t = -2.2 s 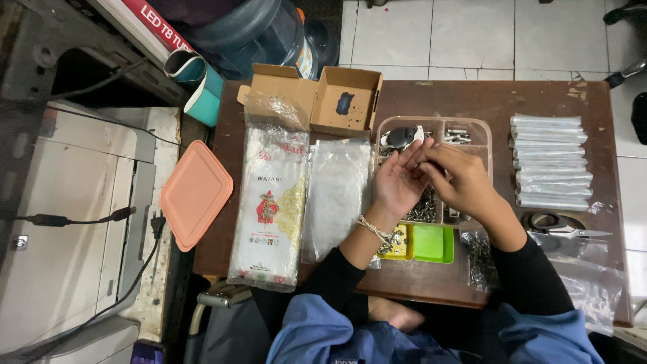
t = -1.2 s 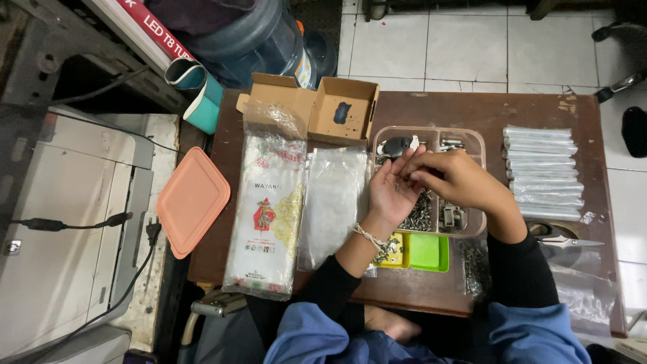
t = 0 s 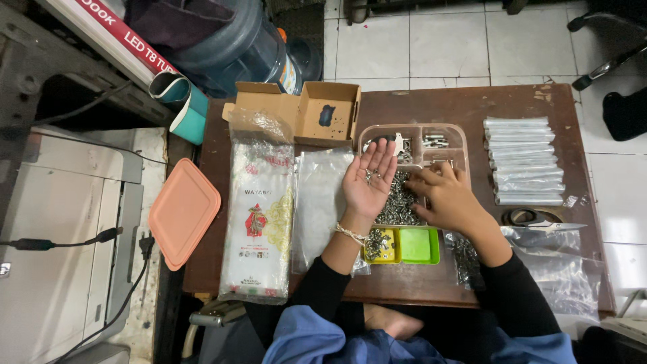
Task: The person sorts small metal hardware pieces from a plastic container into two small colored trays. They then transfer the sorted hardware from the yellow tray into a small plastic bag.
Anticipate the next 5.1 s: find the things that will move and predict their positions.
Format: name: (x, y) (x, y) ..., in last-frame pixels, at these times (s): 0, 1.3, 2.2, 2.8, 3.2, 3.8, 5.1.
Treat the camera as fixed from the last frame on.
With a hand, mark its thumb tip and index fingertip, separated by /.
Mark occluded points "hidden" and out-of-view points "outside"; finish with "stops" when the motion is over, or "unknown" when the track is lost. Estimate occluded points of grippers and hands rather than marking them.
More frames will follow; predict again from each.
handful of small metal hardware pieces: (370, 176) (378, 179) (379, 180) (380, 180) (379, 179) (380, 179) (351, 169)
left hand: (358, 156)/(374, 143) (369, 157)/(391, 146) (369, 158)/(392, 148) (371, 158)/(390, 145) (381, 173)/(390, 145) (369, 160)/(391, 147) (338, 153)/(349, 136)
right hand: (416, 209)/(411, 188) (390, 173)/(385, 168) (393, 174)/(387, 171) (407, 163)/(405, 158) (403, 167)/(401, 162) (397, 169)/(392, 164) (400, 200)/(393, 195)

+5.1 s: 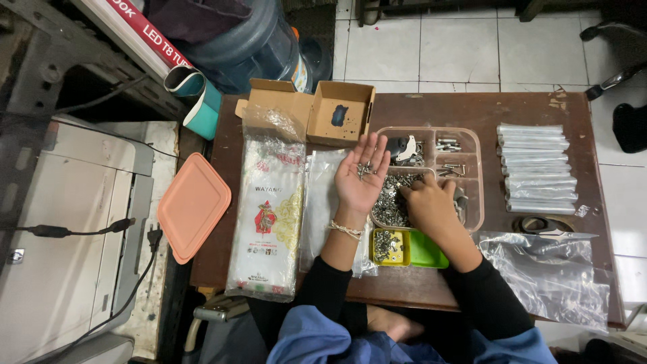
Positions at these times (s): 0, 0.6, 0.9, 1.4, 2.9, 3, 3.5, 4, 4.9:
handful of small metal hardware pieces: (365, 169) (376, 173) (378, 174) (391, 184) (362, 170) (362, 170) (369, 171) (372, 172) (397, 187)
left hand: (353, 152)/(364, 136) (364, 155)/(379, 139) (365, 155)/(382, 140) (383, 162)/(403, 150) (350, 150)/(363, 136) (350, 151)/(363, 135) (355, 152)/(371, 137) (360, 152)/(376, 138) (386, 168)/(403, 155)
right hand: (411, 202)/(405, 197) (407, 196)/(405, 196) (412, 194)/(412, 192) (403, 180)/(398, 174) (396, 223)/(378, 196) (399, 217)/(377, 198) (404, 192)/(396, 190) (411, 182)/(402, 177) (435, 164)/(437, 157)

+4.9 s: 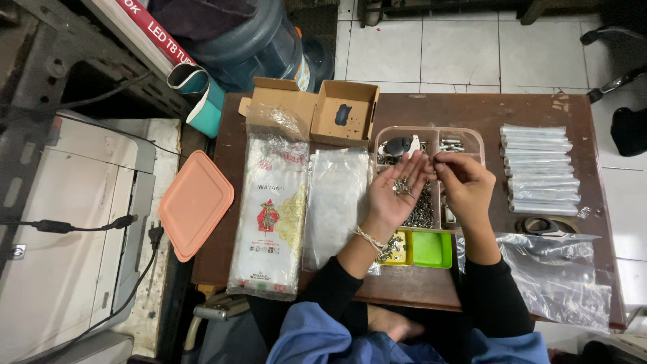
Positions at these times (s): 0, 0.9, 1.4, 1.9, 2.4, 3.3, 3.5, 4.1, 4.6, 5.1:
handful of small metal hardware pieces: (400, 186) (403, 187) (403, 187) (401, 186) (368, 176) (397, 188) stops
left hand: (390, 167)/(407, 154) (393, 166)/(409, 157) (394, 167)/(408, 158) (388, 168)/(402, 158) (361, 161)/(361, 153) (388, 168)/(402, 158) stops
right hand: (440, 164)/(441, 157) (425, 173)/(419, 172) (424, 171)/(415, 171) (427, 175)/(414, 170) (411, 206)/(410, 196) (411, 185)/(403, 181) (410, 182)/(400, 179) (412, 183)/(403, 181) (413, 184)/(402, 183) (419, 180)/(409, 181)

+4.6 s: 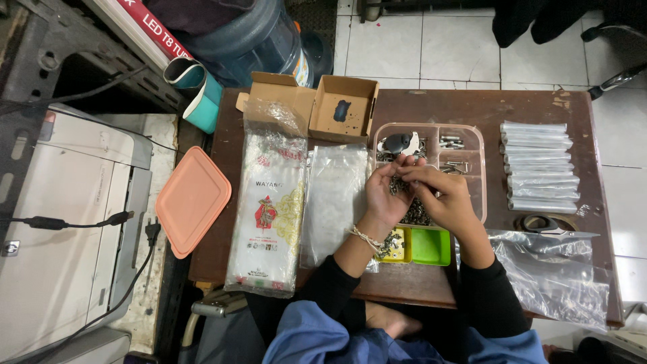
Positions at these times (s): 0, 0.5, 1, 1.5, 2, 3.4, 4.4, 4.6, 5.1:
handful of small metal hardware pieces: (397, 186) (397, 185) (380, 175) (371, 171) (384, 176) (398, 185) stops
left hand: (388, 165)/(404, 156) (389, 165)/(402, 155) (366, 154)/(380, 143) (356, 152)/(367, 142) (370, 153)/(387, 145) (388, 163)/(407, 156) stops
right hand: (412, 182)/(401, 181) (418, 178)/(408, 178) (427, 184)/(422, 172) (409, 204)/(407, 200) (410, 181)/(409, 176) (407, 176)/(403, 173) (409, 175)/(405, 171) (413, 173)/(409, 169) (409, 176)/(402, 170)

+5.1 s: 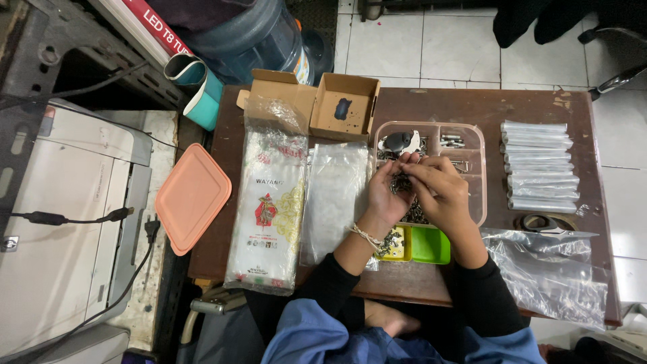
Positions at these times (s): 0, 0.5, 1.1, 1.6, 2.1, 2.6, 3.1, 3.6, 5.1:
handful of small metal hardware pieces: (400, 183) (400, 182) (394, 177) (369, 168) (368, 169) (396, 178) (399, 180) stops
left hand: (390, 161)/(407, 154) (388, 162)/(407, 155) (384, 155)/(400, 148) (359, 152)/(367, 139) (357, 152)/(364, 141) (390, 159)/(407, 147) (395, 162)/(412, 151) (394, 163)/(411, 153) (392, 164)/(409, 157)
right hand: (410, 174)/(404, 168) (412, 175)/(403, 170) (426, 167)/(423, 160) (408, 207)/(407, 195) (413, 191)/(410, 187) (423, 175)/(424, 173) (413, 179)/(412, 176) (416, 180)/(413, 177) (413, 178)/(406, 179)

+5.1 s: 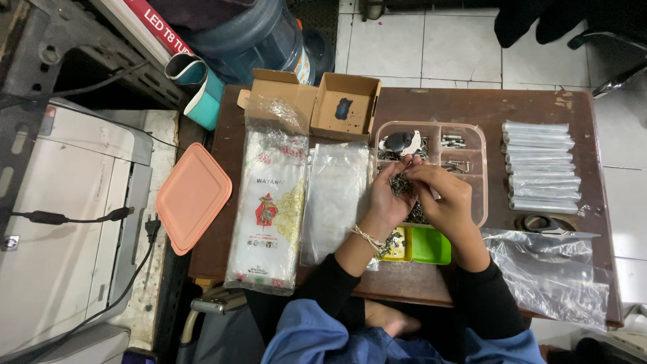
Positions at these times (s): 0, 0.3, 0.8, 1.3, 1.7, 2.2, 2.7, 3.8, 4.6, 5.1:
handful of small metal hardware pieces: (399, 184) (399, 184) (395, 181) (374, 169) (375, 170) (400, 184) (398, 185) (378, 171) (406, 188) (406, 187)
left hand: (393, 164)/(410, 157) (393, 164)/(410, 157) (386, 159)/(404, 153) (364, 149)/(371, 151) (365, 150)/(376, 146) (394, 164)/(410, 158) (394, 162)/(410, 155) (367, 152)/(381, 143) (401, 166)/(417, 159) (399, 166)/(416, 160)
right hand: (414, 179)/(407, 180) (413, 177)/(405, 180) (445, 165)/(432, 171) (405, 203)/(401, 197) (425, 182)/(421, 178) (409, 178)/(408, 175) (407, 178)/(399, 177) (420, 176)/(413, 170) (415, 180)/(412, 177) (415, 179)/(410, 177)

